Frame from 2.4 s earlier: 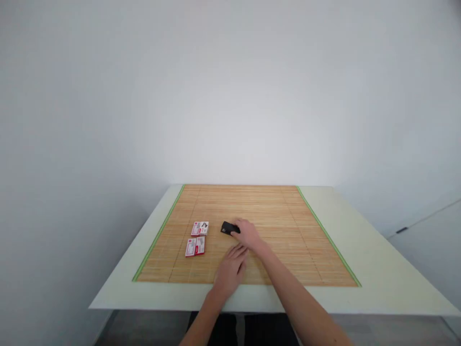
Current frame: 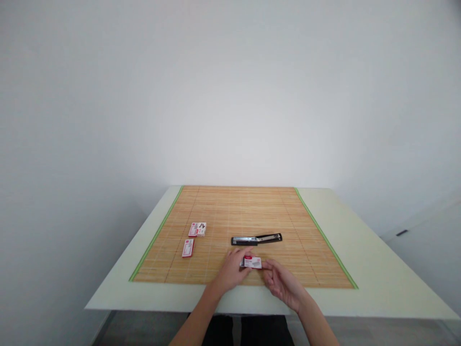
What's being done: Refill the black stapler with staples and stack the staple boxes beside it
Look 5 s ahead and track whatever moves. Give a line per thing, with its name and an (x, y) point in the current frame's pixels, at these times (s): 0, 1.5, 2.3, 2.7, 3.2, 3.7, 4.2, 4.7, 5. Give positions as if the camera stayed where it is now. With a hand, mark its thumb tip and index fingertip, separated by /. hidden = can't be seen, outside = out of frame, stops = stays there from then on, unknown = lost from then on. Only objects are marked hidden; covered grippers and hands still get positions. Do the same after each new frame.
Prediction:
black stapler: (256, 239) (256, 239) (256, 239) (256, 239) (256, 239) (256, 241) (259, 249) stops
silver strip of staples: hidden hidden (262, 257) (259, 257) (255, 258) (251, 258) (242, 251) stops
left hand: (250, 268)/(255, 248) (239, 269)/(239, 257) (240, 270)/(239, 255) (236, 268)/(236, 259) (241, 268)/(241, 256) (240, 250)/(239, 241) (243, 257)/(242, 249) stops
right hand: (266, 260)/(259, 267) (250, 255)/(249, 256) (263, 256)/(261, 258) (262, 267)/(258, 258) (255, 270)/(253, 258) (249, 258)/(247, 257) (246, 251)/(245, 251) (251, 254)/(249, 253) (260, 249)/(258, 245)

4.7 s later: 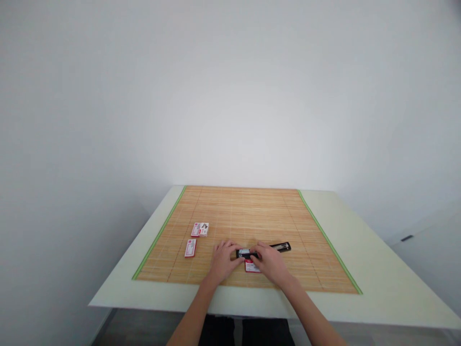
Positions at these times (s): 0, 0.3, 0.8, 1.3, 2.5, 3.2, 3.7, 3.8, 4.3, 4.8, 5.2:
black stapler: (261, 251) (260, 251) (255, 253) (249, 251) (258, 255) stops
red and white staple box: (190, 248) (190, 248) (190, 248) (190, 248) (190, 248) (190, 248) (219, 264) (227, 269) (238, 255) (247, 261) (248, 261)
left hand: (245, 258)/(245, 249) (245, 258)/(244, 249) (245, 259)/(244, 250) (245, 258)/(243, 248) (250, 275)/(248, 254) (241, 268)/(235, 245) (216, 269)/(220, 259) (225, 277)/(229, 265) (242, 263)/(243, 248) (250, 276)/(250, 254) (254, 279)/(251, 254)
right hand: (254, 256)/(252, 255) (263, 250)/(261, 247) (268, 247)/(267, 241) (252, 254)/(247, 247) (261, 258)/(258, 260) (261, 258)/(259, 255) (265, 262)/(262, 256) (250, 272)/(247, 266) (268, 261)/(268, 256) (262, 260)/(259, 256) (261, 262)/(257, 257)

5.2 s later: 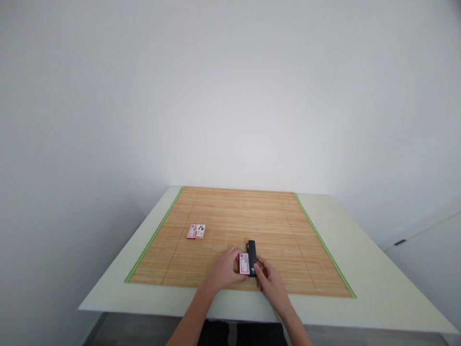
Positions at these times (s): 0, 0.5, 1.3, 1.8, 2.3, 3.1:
red and white staple box: (192, 232) (192, 232) (239, 260) (244, 262) stops
small white staple box with picture: (200, 231) (200, 231) (200, 231) (200, 231) (201, 229) (243, 244)
left hand: (249, 282)/(247, 257) (192, 239)/(190, 226) (242, 275)/(240, 253) (249, 278)/(248, 256) (214, 236)/(210, 228) (243, 241)/(240, 237)
right hand: (257, 265)/(253, 260) (260, 262)/(258, 255) (254, 265)/(254, 257) (254, 266)/(254, 257) (255, 266)/(255, 255) (250, 279)/(256, 256)

